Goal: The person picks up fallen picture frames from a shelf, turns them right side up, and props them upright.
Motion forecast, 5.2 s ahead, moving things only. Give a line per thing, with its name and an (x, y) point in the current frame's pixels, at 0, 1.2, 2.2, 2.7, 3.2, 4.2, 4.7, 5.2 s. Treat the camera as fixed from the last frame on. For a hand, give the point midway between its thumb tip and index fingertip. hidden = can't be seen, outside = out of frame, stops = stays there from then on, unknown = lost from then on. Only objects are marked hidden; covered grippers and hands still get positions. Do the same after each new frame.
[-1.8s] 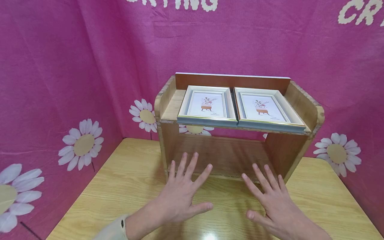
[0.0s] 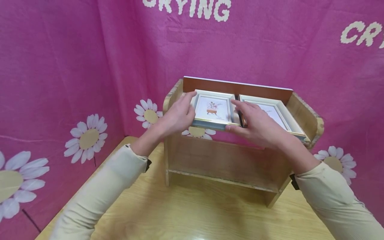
white and blue picture frame: (213, 109) (217, 97) (219, 86) (219, 84) (219, 82) stops
left hand: (198, 101) (196, 98) (194, 95) (193, 97) (193, 99) (191, 104) stops
right hand: (229, 115) (237, 103) (243, 93) (244, 93) (246, 92) (239, 101) (237, 100) (236, 99)

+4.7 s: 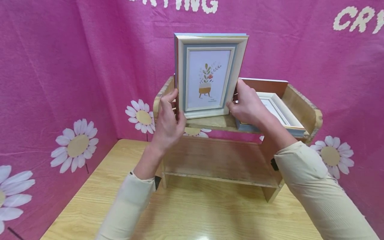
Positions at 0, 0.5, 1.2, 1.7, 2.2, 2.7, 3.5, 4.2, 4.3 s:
left hand: (182, 104) (183, 104) (188, 107) (191, 110) (194, 111) (198, 112) (198, 112) (198, 110) (194, 108)
right hand: (229, 96) (228, 96) (226, 96) (225, 96) (224, 95) (220, 94) (232, 57) (200, 59) (200, 59)

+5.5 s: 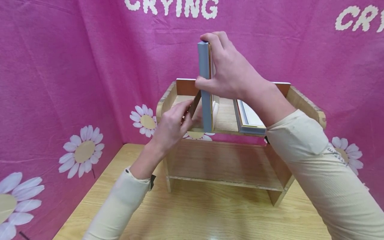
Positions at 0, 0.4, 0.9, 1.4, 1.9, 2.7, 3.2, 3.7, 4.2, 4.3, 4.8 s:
left hand: (195, 108) (191, 109) (191, 112) (194, 106) (191, 103) (190, 98) (187, 97) (204, 106) (201, 106) (200, 106) (197, 107)
right hand: (202, 62) (199, 63) (197, 65) (197, 61) (195, 62) (190, 59) (188, 57) (188, 57) (190, 52) (190, 51) (193, 49)

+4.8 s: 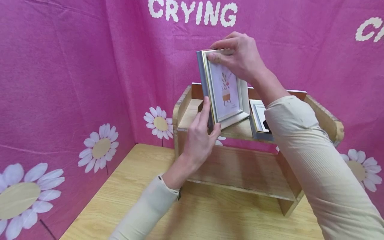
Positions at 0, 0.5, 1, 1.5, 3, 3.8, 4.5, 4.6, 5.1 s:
left hand: (214, 110) (211, 110) (207, 109) (203, 107) (195, 104) (196, 106) (217, 103) (226, 104) (264, 113)
right hand: (212, 55) (220, 54) (228, 52) (234, 53) (243, 53) (245, 51) (293, 77) (300, 84) (307, 117)

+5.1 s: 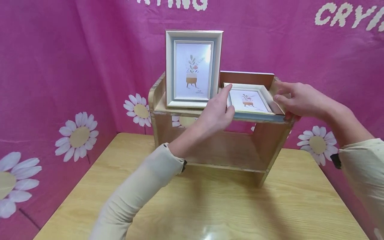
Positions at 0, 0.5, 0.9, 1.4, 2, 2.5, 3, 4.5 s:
white and blue picture frame: (250, 101) (249, 101) (250, 101) (252, 94) (254, 78) (254, 77) (255, 77) (261, 76)
right hand: (270, 97) (271, 108) (271, 109) (277, 101) (279, 94) (277, 94) (279, 88) (282, 83)

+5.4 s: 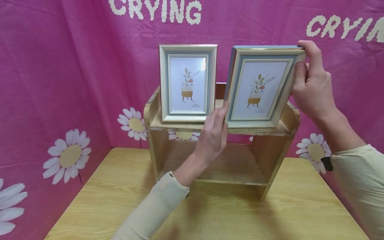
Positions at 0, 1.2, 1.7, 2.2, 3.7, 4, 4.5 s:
left hand: (227, 113) (230, 114) (230, 114) (229, 113) (232, 114) (236, 115) (240, 116)
right hand: (294, 55) (290, 54) (289, 53) (282, 63) (271, 74) stops

